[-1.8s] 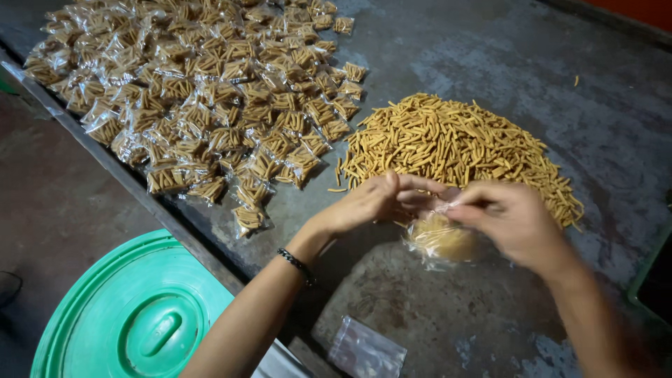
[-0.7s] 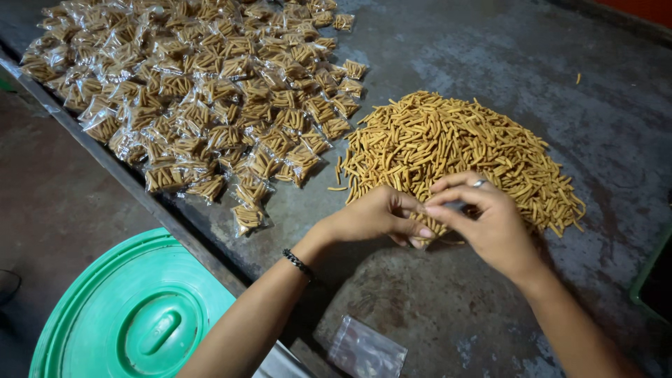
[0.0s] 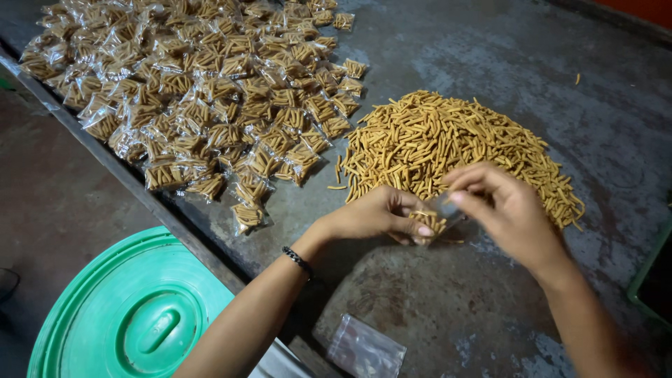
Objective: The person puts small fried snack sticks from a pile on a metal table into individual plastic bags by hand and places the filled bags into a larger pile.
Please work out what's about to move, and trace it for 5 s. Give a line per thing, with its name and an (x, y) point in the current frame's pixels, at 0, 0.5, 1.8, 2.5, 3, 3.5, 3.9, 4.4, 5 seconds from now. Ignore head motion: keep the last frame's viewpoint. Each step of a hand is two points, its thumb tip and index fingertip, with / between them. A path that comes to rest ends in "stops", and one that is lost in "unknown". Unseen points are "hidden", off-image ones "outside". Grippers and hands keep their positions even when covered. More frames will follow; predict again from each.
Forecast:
small clear snack bag: (427, 223) (429, 217) (441, 176) (420, 183) (242, 111) hidden hidden hidden hidden
small metal scoop: (449, 211) (449, 211) (449, 211) (449, 211) (434, 221) (456, 259) (446, 245) (440, 249) hidden
left hand: (430, 235)/(436, 224) (426, 208)/(429, 201) (430, 181)/(420, 182) (406, 177)/(410, 169) (282, 126)/(264, 119) (424, 204)/(387, 144) (384, 153)/(371, 139) (381, 148)/(355, 120) (428, 178)/(406, 145)
right hand: (452, 197)/(450, 191) (438, 201)/(438, 207) (446, 195)/(454, 204) (435, 202)/(435, 216) (459, 227)/(437, 217) (478, 255)/(471, 255) (466, 261)/(480, 266) (467, 266)/(478, 268) (440, 270)/(460, 273)

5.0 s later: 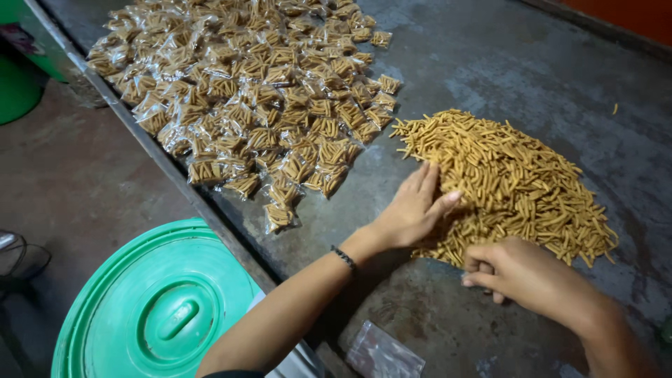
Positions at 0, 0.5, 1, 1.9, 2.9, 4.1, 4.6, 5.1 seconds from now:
small clear snack bag: hidden (385, 359) (421, 236) (439, 206) (443, 212) (449, 200) (452, 216) (440, 199)
small metal scoop: hidden hidden (471, 226) (501, 192) (516, 183) (512, 184) (491, 191) (514, 190)
left hand: (457, 192)/(435, 160) (395, 335)/(400, 324) (423, 230)/(422, 239) (436, 199)/(431, 208) (446, 206)/(454, 205) (446, 194)/(439, 201) (453, 232)/(466, 212) (446, 208)/(448, 195)
right hand: (463, 283)/(483, 288) (468, 269)/(482, 271) (500, 240)/(501, 231) (531, 202)/(536, 202) (546, 191)/(550, 193) (545, 193)/(546, 189) (523, 204)/(512, 197) (544, 224)/(536, 217)

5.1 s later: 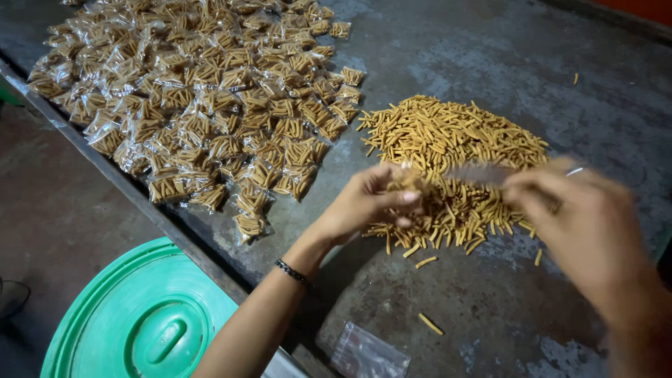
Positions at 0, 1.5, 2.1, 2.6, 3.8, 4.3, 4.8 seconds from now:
small clear snack bag: (407, 191) (424, 213) (423, 220) (429, 223) (434, 218) (435, 224) (438, 219)
small metal scoop: (479, 174) (480, 177) (453, 193) (499, 170) (471, 186) (474, 205) (479, 226)
left hand: (414, 200)/(416, 186) (421, 230)/(435, 213) (424, 236)/(435, 224) (422, 243)/(443, 221) (426, 228)/(437, 218) (432, 237)/(440, 220) (436, 233)/(441, 232)
right hand: (510, 206)/(502, 200) (517, 181)/(515, 180) (478, 198)/(477, 194) (527, 175)/(528, 167) (496, 190)/(494, 183) (449, 232)/(439, 213) (474, 202)/(466, 186)

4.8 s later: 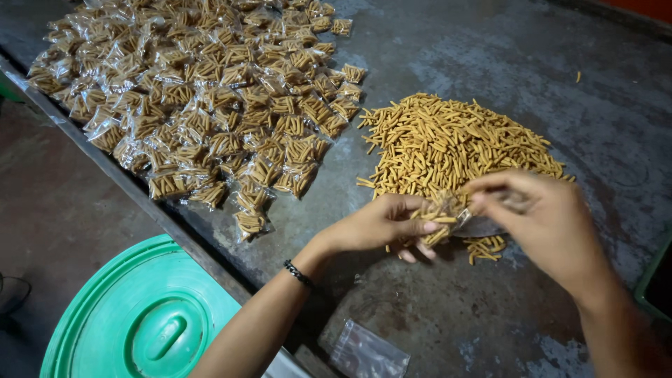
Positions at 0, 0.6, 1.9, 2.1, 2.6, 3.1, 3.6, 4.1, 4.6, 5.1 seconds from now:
small clear snack bag: (439, 218) (434, 223) (436, 228) (437, 228) (436, 223) (432, 218) (441, 183) (439, 207) (206, 52) (217, 20)
left hand: (437, 232)/(442, 231) (441, 242)/(448, 234) (438, 249)/(455, 231) (439, 242)/(456, 228) (426, 214)/(444, 209) (429, 208)/(423, 207) (434, 193)/(420, 194) (430, 209)/(434, 194) (215, 40)/(227, 56) (251, 28)/(243, 32)
right hand: (475, 201)/(467, 185) (443, 220)/(444, 220) (457, 230)/(461, 226) (476, 199)/(470, 186) (440, 225)/(440, 227) (442, 212)/(442, 214) (445, 192)/(452, 206) (452, 191)/(458, 214) (407, 243)/(410, 260) (394, 248)/(410, 264)

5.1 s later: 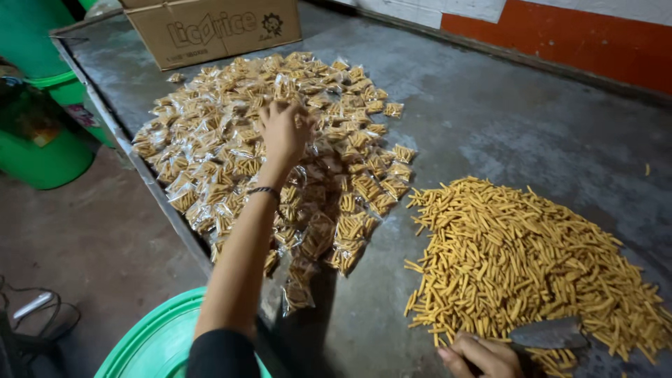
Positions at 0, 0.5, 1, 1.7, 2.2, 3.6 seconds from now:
small clear snack bag: hidden hidden (404, 374) (475, 322) (477, 321) (492, 333)
small metal scoop: (548, 334) (556, 340) (563, 347) (554, 317) (535, 322) (525, 329)
left hand: (319, 120)/(312, 122) outside/(411, 355) (407, 369)/(403, 369) (473, 321)/(467, 316) (479, 317)/(479, 309) (504, 352)/(511, 345)
right hand: (444, 347)/(462, 369) (517, 329)/(509, 324) (588, 371)/(576, 359) (580, 328)/(574, 323) (552, 336)/(544, 331) (536, 356)/(531, 329)

